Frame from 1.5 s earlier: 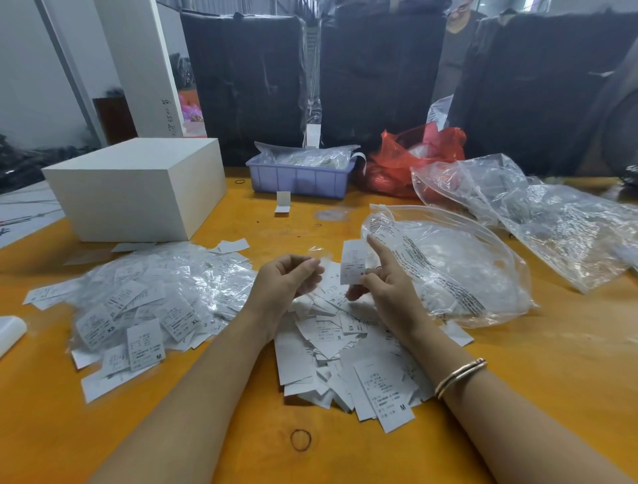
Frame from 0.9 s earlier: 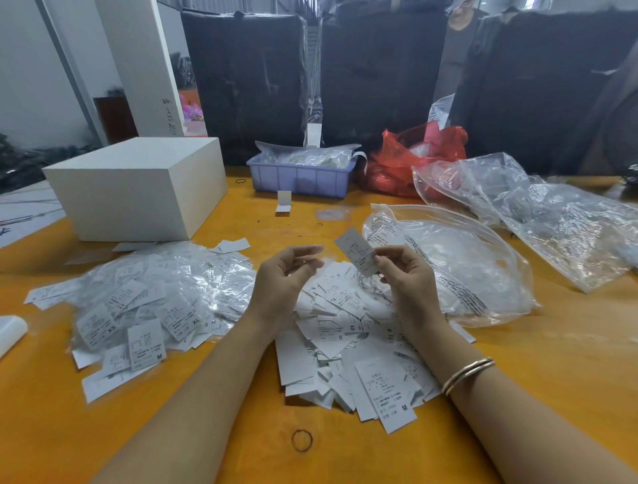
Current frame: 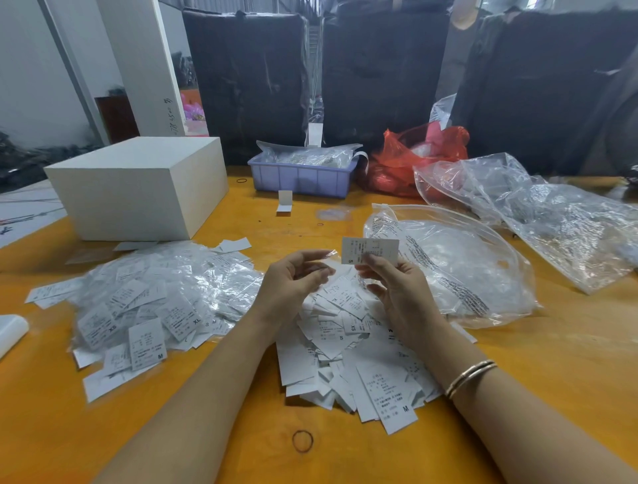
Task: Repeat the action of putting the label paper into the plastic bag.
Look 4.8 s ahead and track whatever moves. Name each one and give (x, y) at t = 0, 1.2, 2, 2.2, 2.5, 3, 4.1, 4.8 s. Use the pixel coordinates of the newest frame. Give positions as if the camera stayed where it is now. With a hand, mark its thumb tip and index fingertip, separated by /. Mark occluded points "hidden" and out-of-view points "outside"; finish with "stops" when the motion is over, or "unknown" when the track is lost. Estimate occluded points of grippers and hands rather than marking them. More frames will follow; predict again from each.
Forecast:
white printed paper label: (370, 250) (355, 270) (355, 271) (354, 274) (341, 269) (337, 265) (334, 292) (325, 285)
small clear plastic sleeve: (327, 260) (322, 270) (323, 272) (329, 275) (332, 274) (334, 267) (334, 292) (325, 285)
left hand: (330, 272)/(332, 250) (330, 266)/(331, 261) (331, 263)/(333, 272) (336, 270)/(338, 275) (336, 267)/(331, 268) (334, 273)/(331, 268) (344, 294)/(343, 292) (348, 285)/(335, 285)
right hand: (365, 256)/(361, 257) (351, 274)/(348, 271) (351, 274)/(345, 274) (348, 278)/(344, 279) (355, 266)/(356, 272) (354, 268)/(351, 273) (340, 275)/(338, 279) (335, 284)/(338, 285)

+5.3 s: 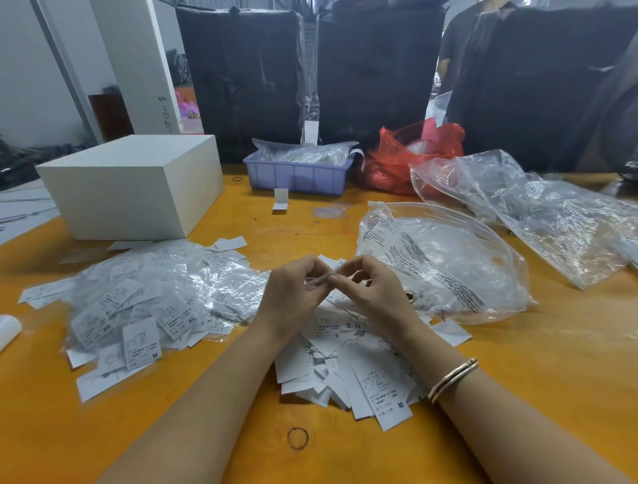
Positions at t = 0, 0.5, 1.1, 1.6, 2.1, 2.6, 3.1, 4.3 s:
white printed paper label: (322, 278) (326, 283) (324, 282) (336, 273) (333, 279) (329, 294) (339, 299) hidden
small clear plastic sleeve: (322, 278) (326, 283) (324, 282) (336, 273) (333, 279) (329, 292) (339, 297) hidden
left hand: (339, 279)/(331, 278) (335, 284)/(330, 281) (324, 284)/(324, 281) (343, 275)/(336, 275) (333, 263)/(334, 268) (314, 254)/(325, 258) (325, 264)/(323, 255) (239, 264)/(241, 251)
right hand: (328, 277)/(337, 274) (336, 285)/(349, 266) (334, 282)/(341, 267) (363, 260)/(359, 247) (345, 270)/(343, 257) (343, 274)/(333, 266) (348, 273)/(334, 267) (437, 266)/(431, 269)

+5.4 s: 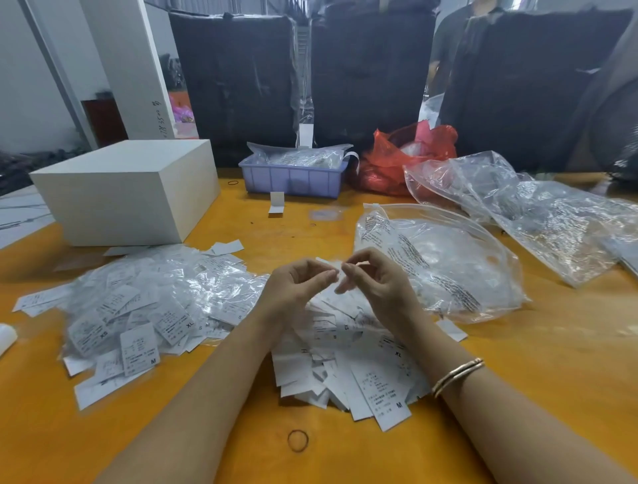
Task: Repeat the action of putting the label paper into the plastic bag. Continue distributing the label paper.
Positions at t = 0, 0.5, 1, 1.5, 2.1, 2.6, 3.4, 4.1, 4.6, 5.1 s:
white printed paper label: hidden hidden (342, 289) (340, 272) (345, 285) (363, 245) (350, 256) (338, 269) (353, 264) (353, 272)
small clear plastic sleeve: (335, 271) (305, 267) (311, 266) (313, 267) (326, 269) (315, 256) (312, 256) (315, 268) (320, 272) (326, 272)
left hand: (338, 271)/(338, 269) (313, 261)/(309, 252) (315, 256)/(314, 261) (315, 263)/(313, 247) (336, 275)/(334, 261) (305, 253)/(308, 248) (302, 253)/(305, 247) (319, 266)/(317, 257) (327, 282)/(327, 263) (330, 284)/(332, 263)
right hand: (340, 267)/(343, 267) (332, 299)/(341, 291) (349, 276)/(347, 282) (346, 275)/(327, 272) (334, 272)/(334, 287) (372, 256)/(374, 237) (357, 262)/(354, 251) (349, 275)/(340, 263) (365, 267)/(355, 262) (366, 271)/(353, 268)

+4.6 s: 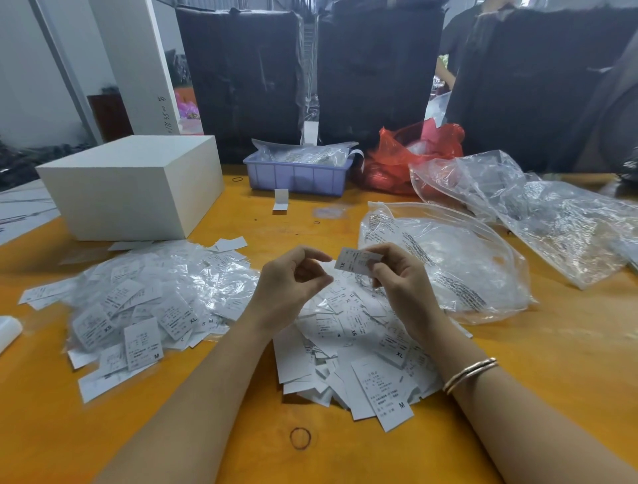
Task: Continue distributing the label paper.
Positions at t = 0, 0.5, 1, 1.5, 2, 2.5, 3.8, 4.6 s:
white printed paper label: (359, 262) (358, 270) (355, 277) (335, 272) (306, 282) hidden hidden hidden
small clear plastic sleeve: (325, 269) (331, 270) (336, 273) (333, 273) (306, 282) hidden hidden hidden
left hand: (332, 280)/(332, 260) (335, 282)/(338, 261) (336, 285)/(340, 265) (335, 272)/(337, 252) (311, 257)/(313, 243) (259, 268)/(264, 249) (316, 271)/(325, 260) (334, 253)/(337, 247)
right hand: (371, 266)/(360, 260) (372, 269)/(359, 267) (370, 275)/(359, 274) (345, 273)/(343, 250) (394, 243)/(388, 238) (433, 264)/(429, 270) (439, 246)/(439, 247) (352, 261)/(341, 259)

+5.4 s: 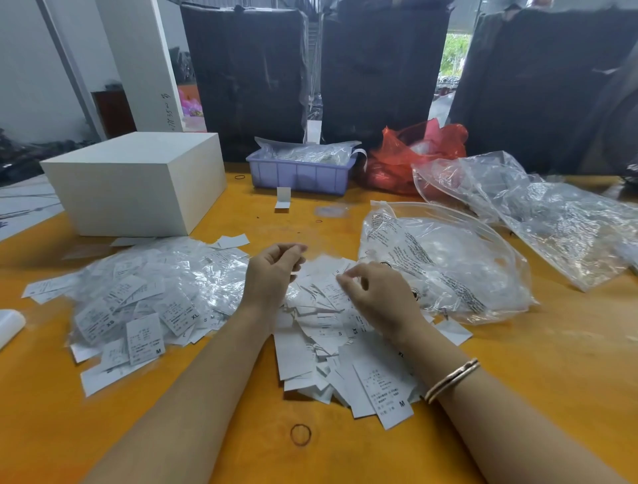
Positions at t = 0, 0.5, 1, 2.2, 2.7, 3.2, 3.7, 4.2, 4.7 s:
white printed paper label: hidden (356, 269) (364, 243) (354, 258) (338, 275) (281, 266) hidden hidden hidden
small clear plastic sleeve: (306, 253) (322, 254) (324, 263) (333, 265) (338, 275) (281, 266) hidden hidden hidden
left hand: (298, 247)/(307, 246) (321, 256)/(314, 254) (332, 268)/(326, 258) (335, 261)/(334, 261) (333, 258)/(336, 247) (274, 249)/(277, 239) (332, 254)/(331, 239) (328, 260)/(323, 256) (331, 266)/(327, 244)
right hand: (340, 274)/(343, 277) (352, 274)/(350, 274) (360, 245)/(367, 248) (366, 250)/(360, 253) (355, 258)/(352, 250) (377, 277)/(357, 239) (358, 275)/(357, 235) (336, 283)/(343, 286) (332, 288)/(333, 277)

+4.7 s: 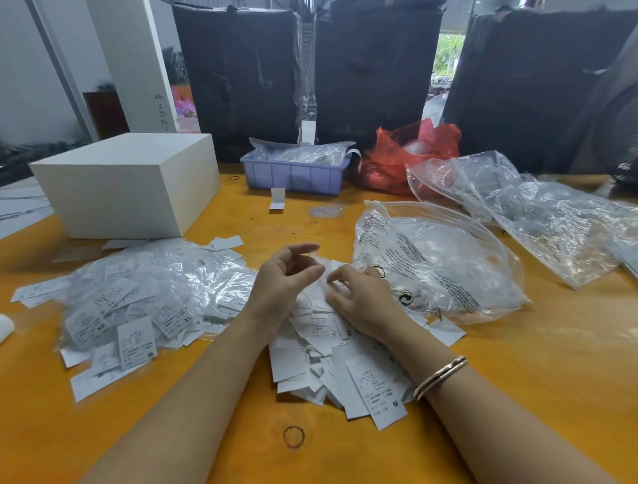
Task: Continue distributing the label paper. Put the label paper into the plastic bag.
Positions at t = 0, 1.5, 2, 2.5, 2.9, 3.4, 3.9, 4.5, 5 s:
white printed paper label: hidden (363, 249) (355, 254) (345, 262) (363, 248) (362, 249) (350, 264) (314, 280) hidden
small clear plastic sleeve: (313, 263) (322, 267) (322, 265) (322, 264) (321, 263) (325, 264) (319, 266) (314, 280) hidden
left hand: (324, 267)/(320, 245) (333, 275)/(332, 255) (335, 275)/(330, 254) (329, 268)/(328, 249) (329, 266)/(328, 251) (324, 261)/(331, 253) (327, 263)/(326, 248) (320, 263)/(320, 248) (254, 261)/(259, 255)
right hand: (326, 289)/(327, 278) (363, 259)/(376, 217) (350, 253)/(358, 248) (342, 260)/(354, 262) (360, 247)/(368, 242) (359, 248)/(364, 243) (345, 265)/(350, 253) (319, 282)/(312, 244) (433, 256)/(425, 251)

